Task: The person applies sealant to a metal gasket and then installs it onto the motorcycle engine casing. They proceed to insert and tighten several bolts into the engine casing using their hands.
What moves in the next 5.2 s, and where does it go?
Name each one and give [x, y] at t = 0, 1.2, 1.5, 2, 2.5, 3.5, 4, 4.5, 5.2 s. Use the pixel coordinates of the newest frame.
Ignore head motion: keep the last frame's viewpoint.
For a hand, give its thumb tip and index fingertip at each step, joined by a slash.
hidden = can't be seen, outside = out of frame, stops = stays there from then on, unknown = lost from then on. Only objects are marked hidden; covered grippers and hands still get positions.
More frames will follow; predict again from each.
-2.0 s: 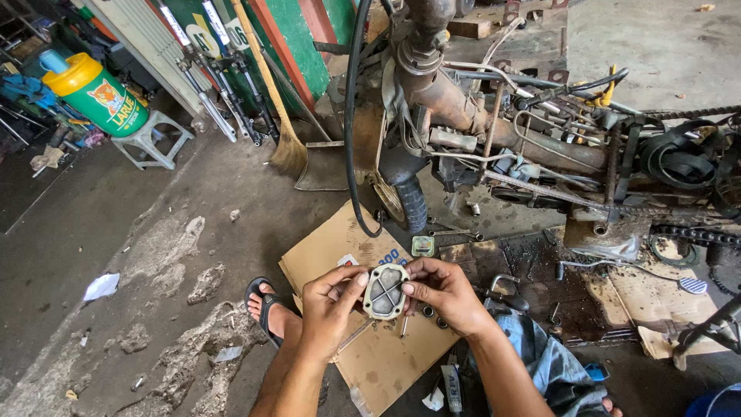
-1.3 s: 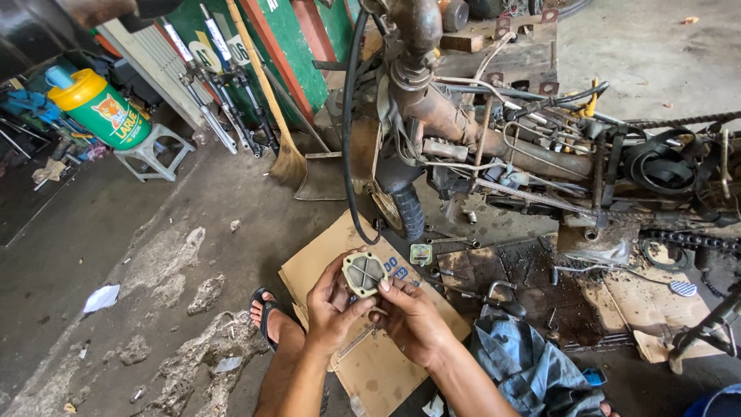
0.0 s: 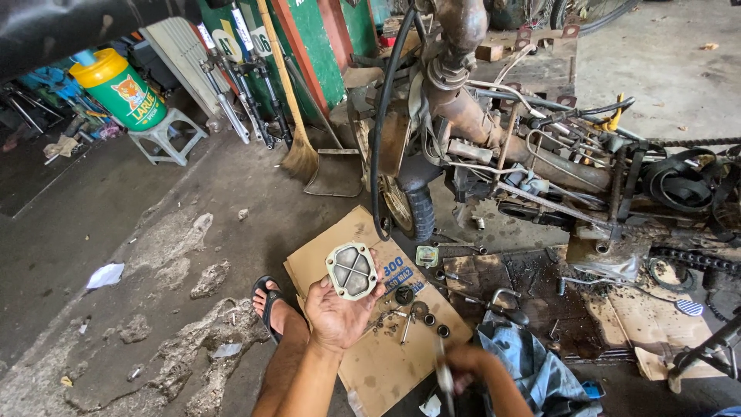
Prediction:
ribbed metal engine cover with gasket: [351, 271] [369, 278] stops
white and blue sealant tube: [445, 380] [456, 294] [455, 296] [452, 298] [447, 305] [448, 303] [454, 299] [451, 307] [444, 312]
left hand: [326, 276]/[364, 249] [345, 284]/[370, 265] [342, 284]/[368, 266] stops
right hand: [438, 362]/[438, 372] [441, 297]/[455, 278] [439, 297]/[457, 274] [436, 300]/[447, 278] [430, 305]/[443, 284] [430, 304]/[446, 283] [438, 298]/[453, 278] [434, 304]/[449, 283] [431, 312]/[446, 289]

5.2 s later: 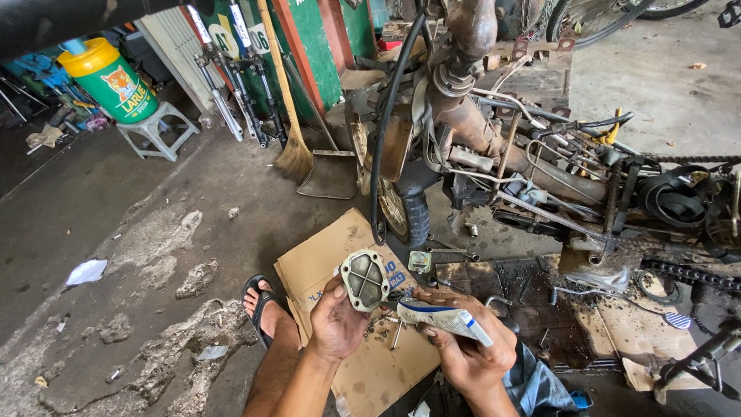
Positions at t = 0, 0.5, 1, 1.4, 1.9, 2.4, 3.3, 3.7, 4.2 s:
ribbed metal engine cover with gasket: [365, 279] [367, 278] [377, 283] [383, 286] [382, 286] [378, 284] [396, 294] [402, 301] [405, 304]
white and blue sealant tube: [442, 319] [434, 324] [434, 331] [439, 331] [441, 327] [440, 329] [452, 327] [461, 323] [471, 315]
left hand: [340, 288]/[361, 266] [343, 287]/[368, 269] [353, 290]/[373, 270] [358, 292]/[377, 272] [357, 292]/[380, 266] [355, 291]/[377, 269] [373, 301]/[397, 273] [382, 307]/[406, 283] [384, 309]/[406, 283]
right hand: [429, 318]/[445, 295] [421, 326]/[440, 303] [420, 333]/[439, 311] [423, 329]/[435, 308] [424, 323]/[439, 302] [423, 324]/[438, 305] [446, 326]/[456, 305] [450, 319]/[467, 297] [458, 309]/[475, 294]

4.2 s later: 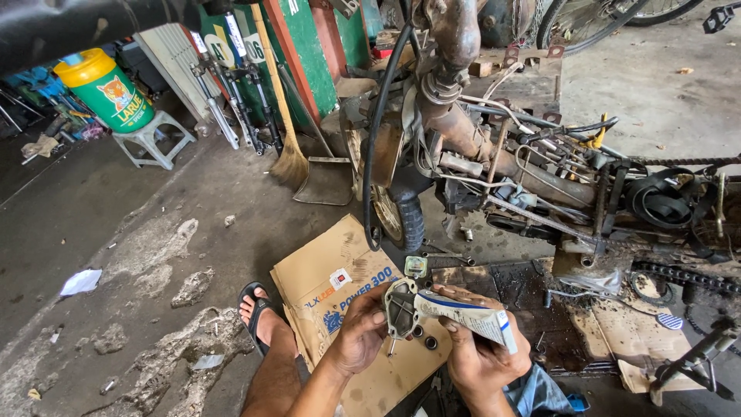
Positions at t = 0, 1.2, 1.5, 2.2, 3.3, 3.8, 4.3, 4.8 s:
ribbed metal engine cover with gasket: [402, 308] [402, 312] [400, 313] [393, 309] [390, 309] [378, 299] [384, 305] [371, 295]
white and blue sealant tube: [465, 317] [472, 313] [477, 311] [475, 307] [475, 305] [466, 308] [470, 307] [460, 308]
left hand: [380, 313]/[403, 287] [379, 317]/[401, 288] [375, 318]/[399, 287] [368, 315]/[393, 283] [365, 314]/[391, 286] [354, 305]/[381, 279] [358, 310]/[388, 284] [344, 301]/[372, 278]
right hand: [452, 312]/[469, 296] [461, 304]/[476, 292] [462, 303]/[481, 287] [460, 301]/[480, 284] [462, 299]/[480, 286] [452, 306]/[471, 293] [458, 304]/[474, 291] [448, 307]/[466, 293]

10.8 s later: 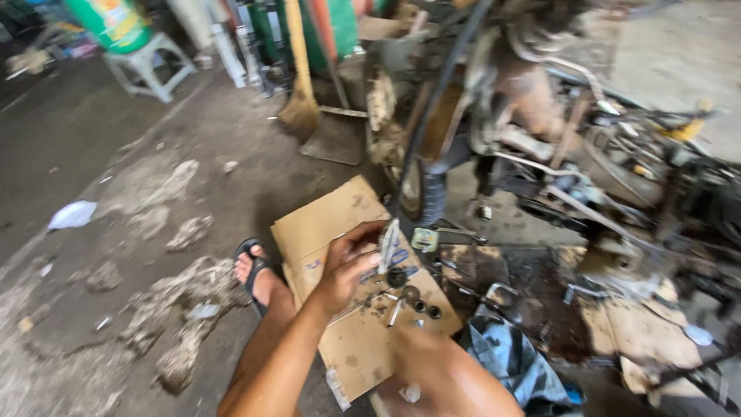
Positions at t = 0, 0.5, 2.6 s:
ribbed metal engine cover with gasket: [389, 246] [453, 264] hidden
left hand: [375, 261]/[388, 227] [448, 263]/[452, 253] [493, 190]/[493, 173]

